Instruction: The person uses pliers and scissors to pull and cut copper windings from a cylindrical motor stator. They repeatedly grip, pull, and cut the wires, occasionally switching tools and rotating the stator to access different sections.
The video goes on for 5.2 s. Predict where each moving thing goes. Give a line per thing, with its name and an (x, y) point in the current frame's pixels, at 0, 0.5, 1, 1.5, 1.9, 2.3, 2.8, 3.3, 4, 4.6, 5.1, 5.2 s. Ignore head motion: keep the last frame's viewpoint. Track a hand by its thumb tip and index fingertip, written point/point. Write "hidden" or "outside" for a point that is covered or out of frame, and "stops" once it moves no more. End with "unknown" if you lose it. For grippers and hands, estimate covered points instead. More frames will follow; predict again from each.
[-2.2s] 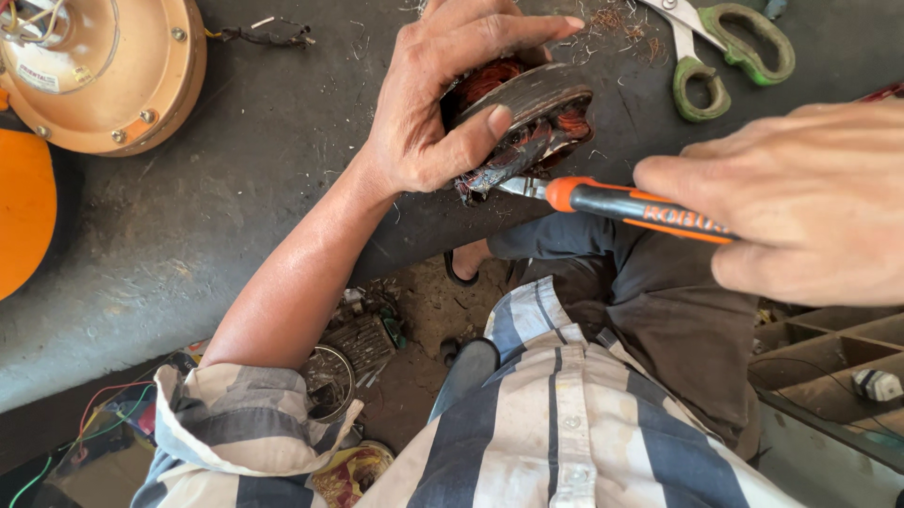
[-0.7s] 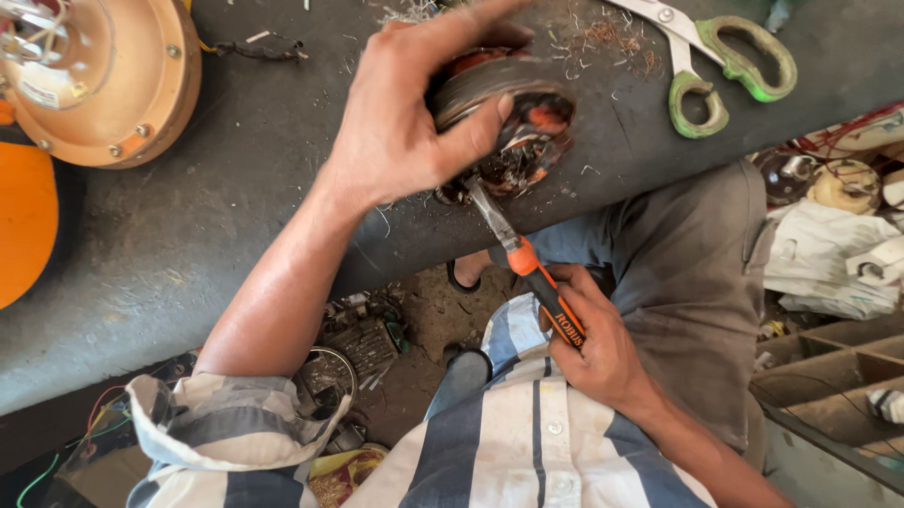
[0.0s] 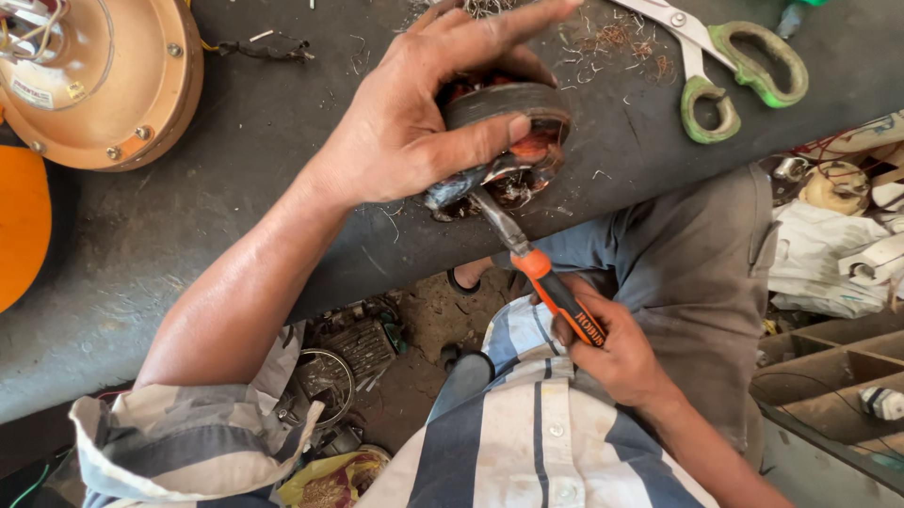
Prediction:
cylindrical motor stator with copper windings: (500, 141) (472, 139) (537, 147) (541, 150) (533, 152) (506, 134) (505, 135) (520, 146) (515, 139) stops
orange and black handled pliers: (537, 270) (552, 271) (582, 277) (596, 246) (596, 259) (560, 269) (568, 266) (573, 253) (580, 256) (581, 258) (581, 267) (582, 265)
left hand: (512, 132)/(534, 24) (433, 115)/(434, 22) (529, 149)/(570, 21) (541, 144)/(568, 20) (540, 145)/(544, 26) (516, 83)/(507, 4) (514, 86)/(500, 5) (535, 122)/outside (528, 101)/(510, 20) (518, 89)/(508, 17) (525, 100)/(508, 21) (527, 101)/(517, 10)
right hand: (574, 348)/(560, 337) (581, 347)/(572, 335) (636, 362)/(612, 306) (702, 339)/(676, 271) (708, 347)/(680, 297) (603, 355)/(584, 337) (609, 344)/(594, 277) (623, 340)/(599, 263) (628, 340)/(605, 323) (629, 342)/(610, 279) (625, 350)/(605, 301) (628, 348)/(593, 319)

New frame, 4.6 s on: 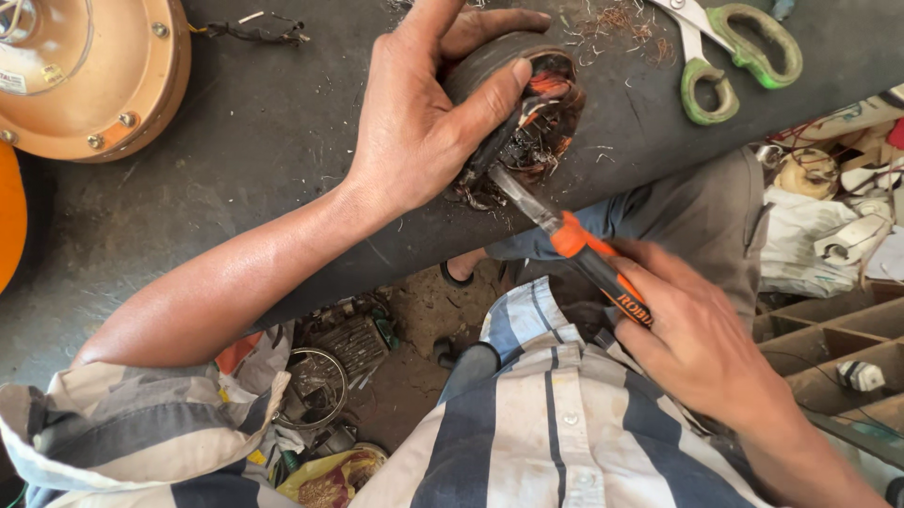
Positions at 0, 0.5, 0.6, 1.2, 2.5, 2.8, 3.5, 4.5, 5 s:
cylindrical motor stator with copper windings: (514, 117) (517, 120) (520, 120) (524, 126) (529, 135) (504, 121) (523, 137) (520, 132) (517, 133)
orange and black handled pliers: (579, 244) (578, 253) (579, 252) (552, 255) (567, 264) (545, 250) (574, 253) (554, 245) (552, 249)
left hand: (523, 71)/outside (530, 82)/outside (532, 84)/outside (534, 95)/outside (541, 115)/outside (514, 80)/outside (530, 127)/outside (533, 117)/outside (526, 102)/outside
right hand: (629, 326)/(608, 264) (624, 334)/(602, 286) (626, 332)/(591, 305) (606, 350)/(596, 327) (614, 341)/(577, 310) (580, 338)/(559, 318) (611, 335)/(593, 275) (588, 324)/(562, 308) (585, 332)/(560, 288)

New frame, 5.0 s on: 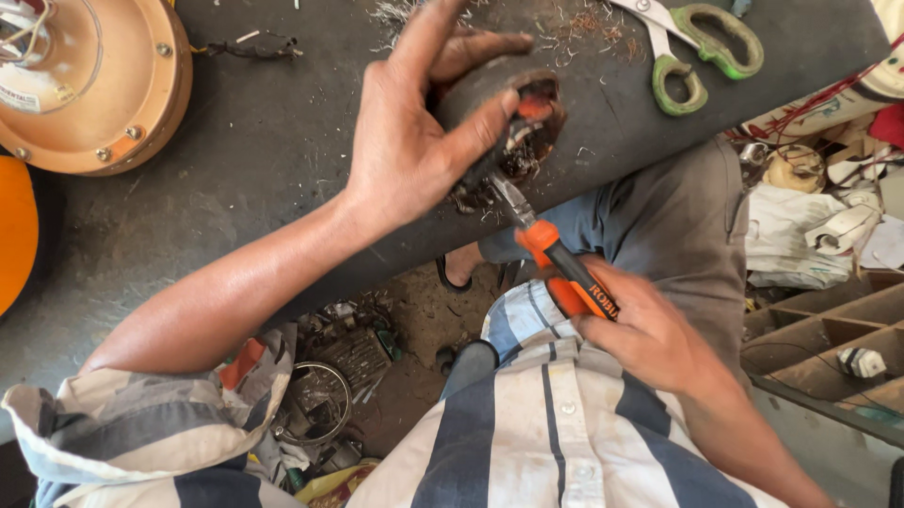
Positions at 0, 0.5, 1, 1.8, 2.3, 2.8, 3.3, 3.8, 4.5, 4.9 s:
cylindrical motor stator with copper windings: (500, 130) (500, 130) (494, 124) (493, 120) (496, 127) (497, 131) (504, 139) (487, 124) stops
orange and black handled pliers: (545, 247) (561, 235) (554, 240) (559, 246) (563, 242) (550, 229) (537, 225) (534, 219) (533, 218) (550, 227)
left hand: (507, 102)/outside (510, 106)/outside (500, 86)/outside (498, 84)/outside (505, 104)/outside (508, 109)/outside (517, 121)/(487, 9) (493, 86)/(477, 22) stops
right hand: (582, 326)/(555, 285) (609, 316)/(584, 240) (596, 316)/(579, 276) (598, 328)/(577, 275) (609, 324)/(589, 253) (594, 299)/(579, 237) (584, 298)/(575, 260) (571, 299)/(550, 261) (569, 295)/(534, 264) (599, 310)/(577, 236)

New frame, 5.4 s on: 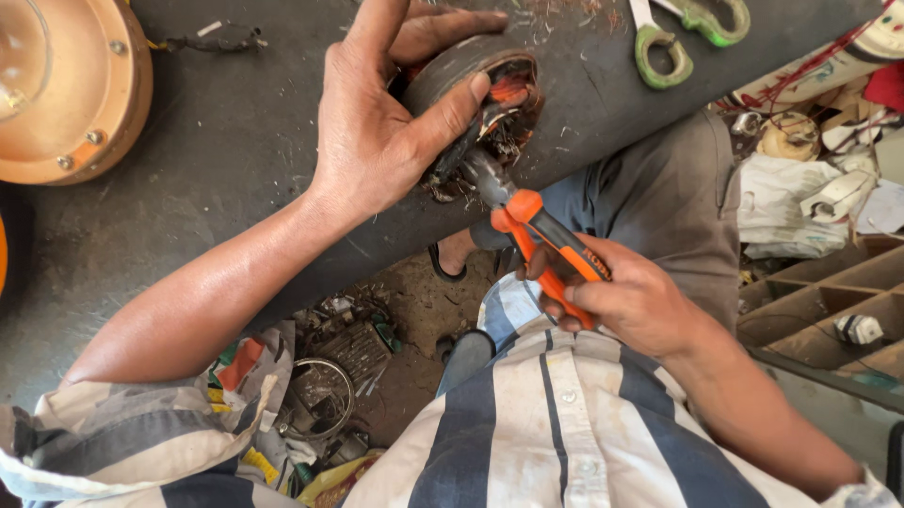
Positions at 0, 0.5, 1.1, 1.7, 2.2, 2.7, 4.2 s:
cylindrical motor stator with copper windings: (473, 110) (469, 111) (478, 115) (475, 113) (470, 108) (476, 113) (473, 88)
orange and black handled pliers: (525, 222) (538, 212) (525, 210) (557, 234) (523, 248) (515, 211) (582, 37)
left hand: (485, 82)/outside (478, 76)/outside (485, 87)/outside (483, 84)/(460, 8) (473, 67)/(453, 6) (483, 86)/(462, 16) (473, 95)/outside
right hand: (574, 304)/(529, 273) (588, 292)/(566, 219) (559, 290)/(533, 269) (613, 314)/(600, 252) (553, 319)/(530, 299) (543, 291)/(523, 266) (480, 116)/(536, 1)

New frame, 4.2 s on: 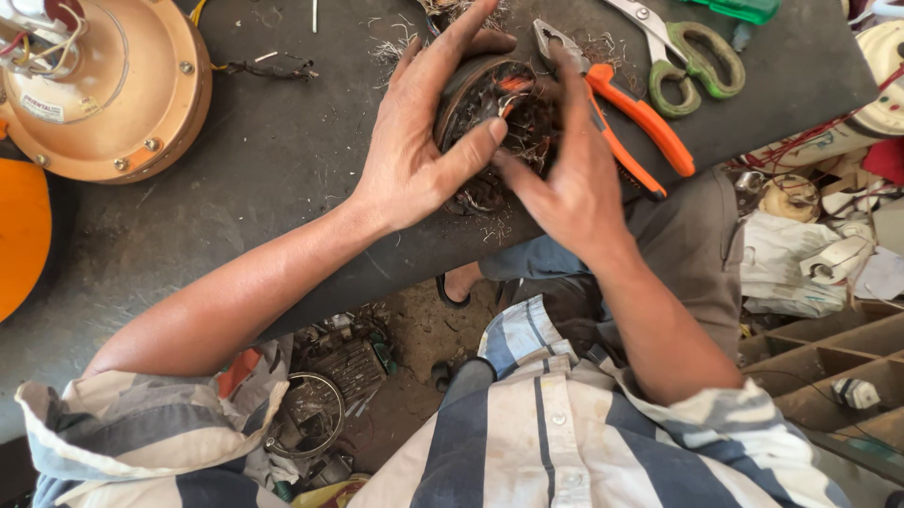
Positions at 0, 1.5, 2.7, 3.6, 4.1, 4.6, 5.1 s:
cylindrical motor stator with copper windings: (499, 130) (502, 136) (506, 129) (536, 138) (533, 129) (542, 121) (530, 117)
orange and black handled pliers: (610, 102) (610, 102) (610, 102) (616, 107) (694, 246) (634, 200) (616, 189)
left hand: (499, 137)/(475, 15) (497, 180)/(470, 17) (500, 162)/(472, 17) (526, 141)/(545, 3) (537, 88)/outside (572, 115)/(628, 2) (570, 96)/outside
right hand: (501, 154)/(563, 59) (522, 203)/(536, 167) (525, 204)/(533, 188) (634, 162)/(647, 136) (683, 308)/(669, 272) (648, 226)/(632, 185) (629, 202)/(625, 182)

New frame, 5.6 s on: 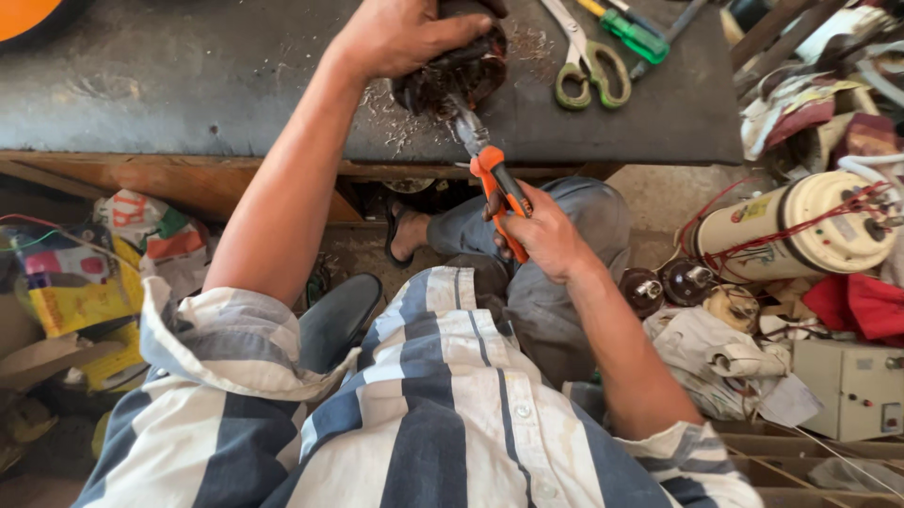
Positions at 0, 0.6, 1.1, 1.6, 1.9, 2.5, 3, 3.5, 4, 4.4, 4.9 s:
cylindrical motor stator with copper windings: (463, 78) (451, 72) (485, 83) (478, 81) (476, 85) (456, 73) (458, 75) (449, 77) (444, 73) (443, 72) (446, 79)
orange and black handled pliers: (492, 169) (484, 183) (509, 156) (496, 167) (486, 181) (479, 158) (485, 196) (451, 158) (437, 156) (454, 153) (446, 161)
right hand: (506, 225)/(496, 210) (494, 243)/(480, 213) (543, 224)/(539, 180) (520, 236)/(520, 196) (500, 254)/(487, 240) (505, 233)/(492, 215) (510, 289)/(481, 234) (505, 246)/(438, 201) (458, 251)/(426, 210) (463, 246)/(449, 219) (447, 250)/(433, 204)

